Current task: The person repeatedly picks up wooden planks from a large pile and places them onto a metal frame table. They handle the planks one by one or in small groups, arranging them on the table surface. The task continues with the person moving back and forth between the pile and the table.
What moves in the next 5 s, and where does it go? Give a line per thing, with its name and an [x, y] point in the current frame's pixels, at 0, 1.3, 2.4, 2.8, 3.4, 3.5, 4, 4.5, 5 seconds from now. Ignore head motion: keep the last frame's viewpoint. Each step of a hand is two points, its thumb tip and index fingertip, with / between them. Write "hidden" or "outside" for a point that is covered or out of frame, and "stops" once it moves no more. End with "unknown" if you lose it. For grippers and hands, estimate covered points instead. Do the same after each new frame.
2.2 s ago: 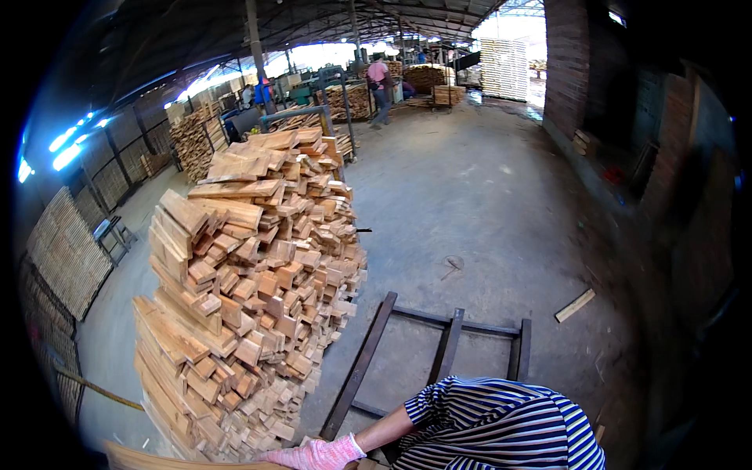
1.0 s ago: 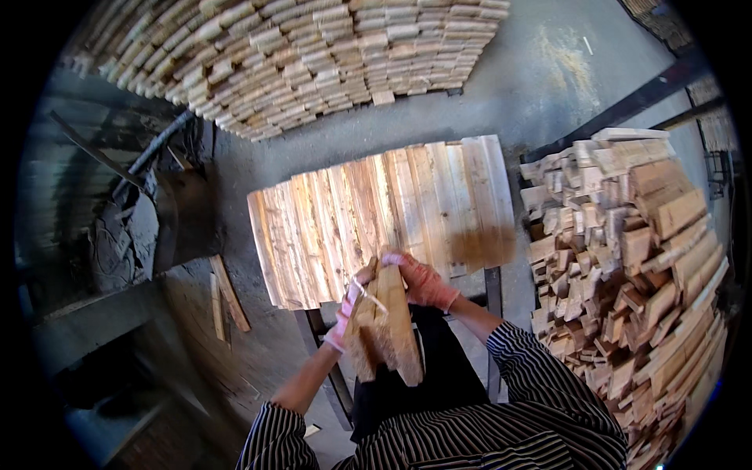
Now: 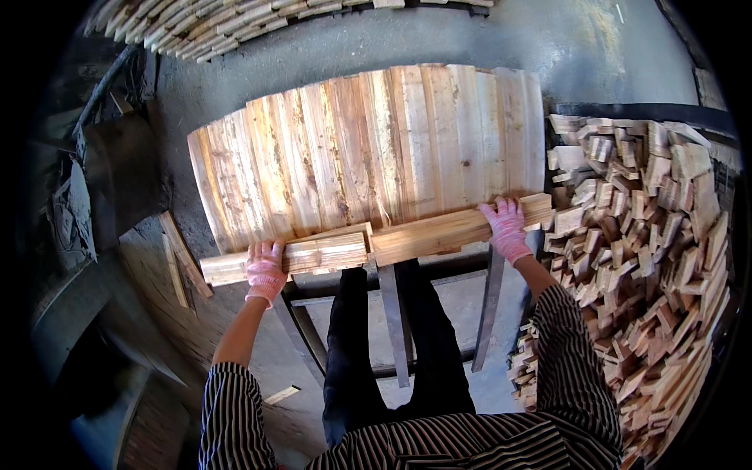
bundle of narrow wooden planks: [288, 256] [285, 125] hidden hidden hidden hidden hidden hidden hidden
small stack of narrow wooden planks: [461, 229] [451, 103] [461, 94] stops
bundle of wide wooden planks: hidden hidden [682, 404] [682, 404] [693, 397] [695, 395] [706, 378] [684, 407] [661, 397]
left hand: [282, 265]/[282, 240] [277, 145]/[277, 105] [487, 329]/[485, 286] [631, 285]/[639, 240] unknown
right hand: [491, 235]/[482, 204] [471, 102]/[463, 85] [525, 385]/[538, 387] [643, 453]/[631, 449] [679, 427]/[672, 439] unknown

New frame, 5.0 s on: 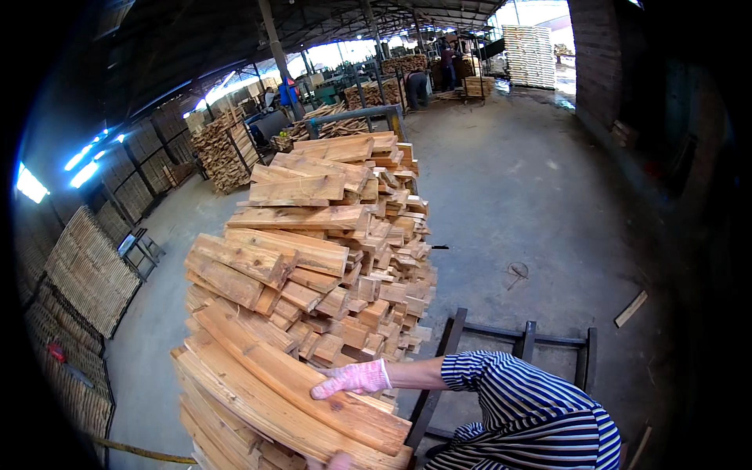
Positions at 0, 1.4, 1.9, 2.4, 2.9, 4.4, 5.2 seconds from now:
bundle of wide wooden planks: [294, 390] hidden outside outside outside outside outside
left hand: [340, 461]/[326, 440] outside outside outside outside outside outside
right hand: [314, 393]/[309, 388] outside outside outside outside outside outside

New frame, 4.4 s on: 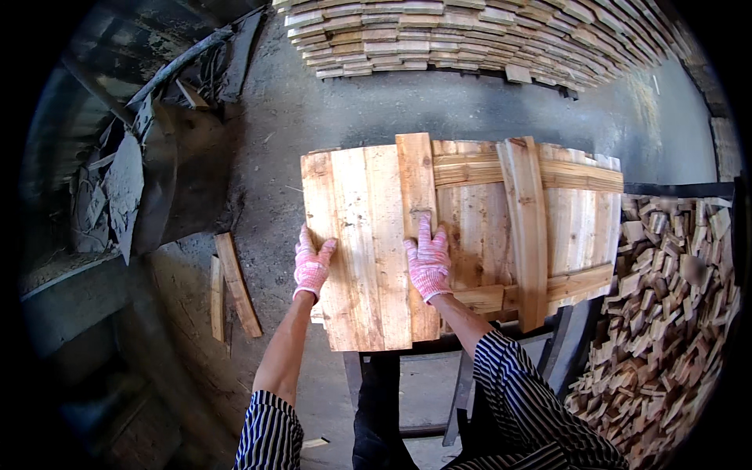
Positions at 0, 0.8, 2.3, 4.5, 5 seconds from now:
bundle of wooden planks: hidden hidden hidden [691, 246] [571, 232]
left hand: [333, 240]/[304, 225] [324, 238]/[311, 240] [458, 258]/[445, 264] [706, 343]/[709, 304] [621, 260]/[614, 228]
right hand: [407, 241]/[427, 211] [504, 237]/[536, 215] unknown

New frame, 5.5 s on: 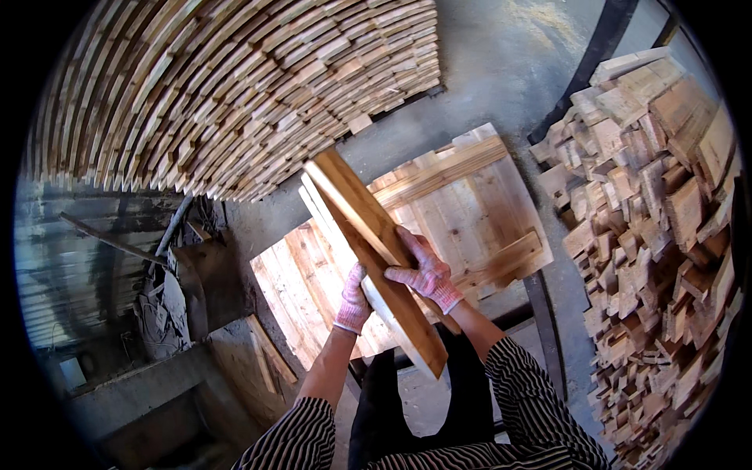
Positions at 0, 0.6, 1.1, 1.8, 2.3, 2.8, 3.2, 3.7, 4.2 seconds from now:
bundle of wooden planks: [376, 258] [295, 312] [263, 345] [197, 370] [226, 348] stops
wooden plank: hidden [365, 282] [351, 275] [351, 275] [351, 275] hidden hidden hidden hidden
wooden plank: hidden hidden hidden [269, 419] [378, 257] [377, 265] [382, 274] hidden hidden
left hand: [356, 266]/[375, 256] [292, 297]/[322, 289] [290, 330]/[304, 322] [253, 366]/[267, 370] [280, 314]/[276, 317] [296, 291]/[286, 286] [422, 237]/[410, 219] [675, 164]/[660, 121] [713, 132]/[701, 124]
right hand: [385, 278]/[401, 226] [348, 291]/[367, 266] [308, 353]/[315, 317] [253, 391]/[252, 369] [372, 274]/[388, 247] [371, 283]/[378, 255] [504, 306]/[538, 282] unknown

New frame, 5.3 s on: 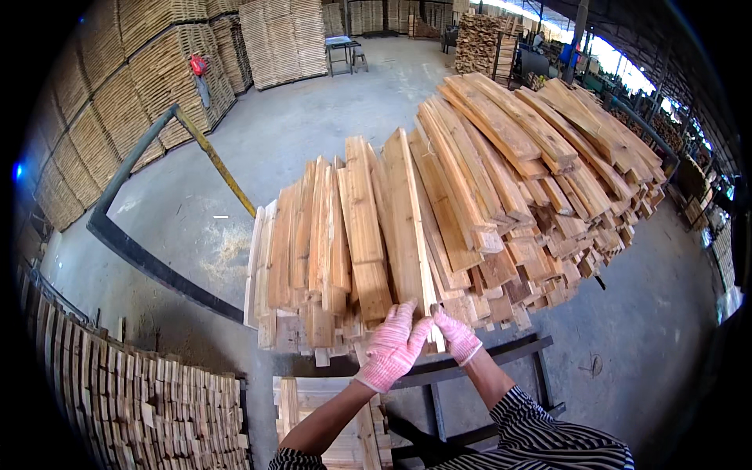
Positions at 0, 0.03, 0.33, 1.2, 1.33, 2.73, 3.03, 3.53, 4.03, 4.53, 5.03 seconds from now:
bundle of wooden planks: [407, 229] [408, 233] [384, 247] [388, 328] [391, 336] outside outside outside outside outside [338, 433]
left hand: [426, 317]/[406, 300] [429, 317]/[412, 300] [355, 239]/[324, 226] [372, 347]/[384, 348] [378, 346]/[390, 345] outside outside outside outside outside/[317, 464] [360, 469]/[321, 465]
right hand: [429, 309]/[424, 304] [432, 308]/[422, 308] [411, 309]/[399, 308] [398, 418]/[416, 363] [407, 436]/[429, 377] outside outside/[325, 460] outside/[327, 459] outside/[329, 464] outside/[327, 466] [339, 443]/[327, 429]

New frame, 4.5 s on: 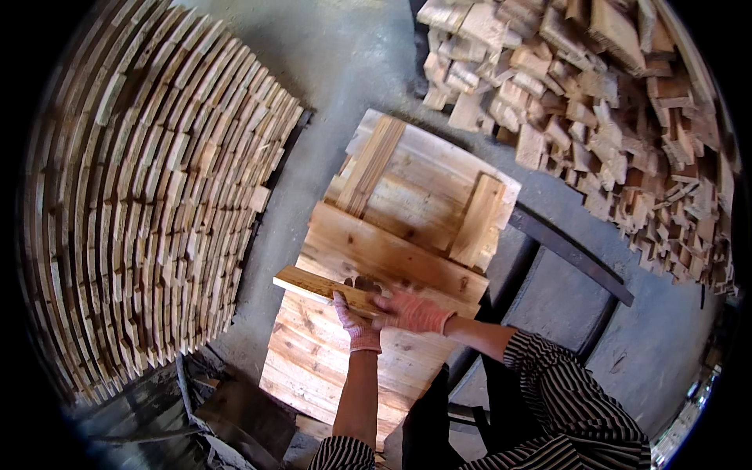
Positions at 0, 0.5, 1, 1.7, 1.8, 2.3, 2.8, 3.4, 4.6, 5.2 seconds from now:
bundle of wooden planks: [341, 295] [394, 240] [410, 254] [410, 254] [410, 254] [410, 254] [410, 254] [410, 254] [410, 254] hidden
bundle of wooden planks: hidden hidden [624, 6] outside outside [655, 100] [601, 190] [359, 368] [384, 278] [383, 267]
left hand: [331, 293]/[349, 279] [400, 312]/[349, 279] [432, 117]/[389, 95] [622, 21]/outside [616, 16]/outside [702, 243]/[655, 164] [664, 242]/[624, 196] [371, 383]/[365, 334] [353, 279]/[369, 261] [345, 264]/[363, 253]
right hand: [376, 326]/[370, 291] [405, 258]/[398, 226] [514, 278]/[517, 238] [668, 58]/[677, 55] [674, 50]/[676, 49] [716, 131]/[668, 104] [600, 394]/[602, 262] [394, 364]/[387, 311] [399, 288]/[396, 243] [404, 228]/[398, 192]

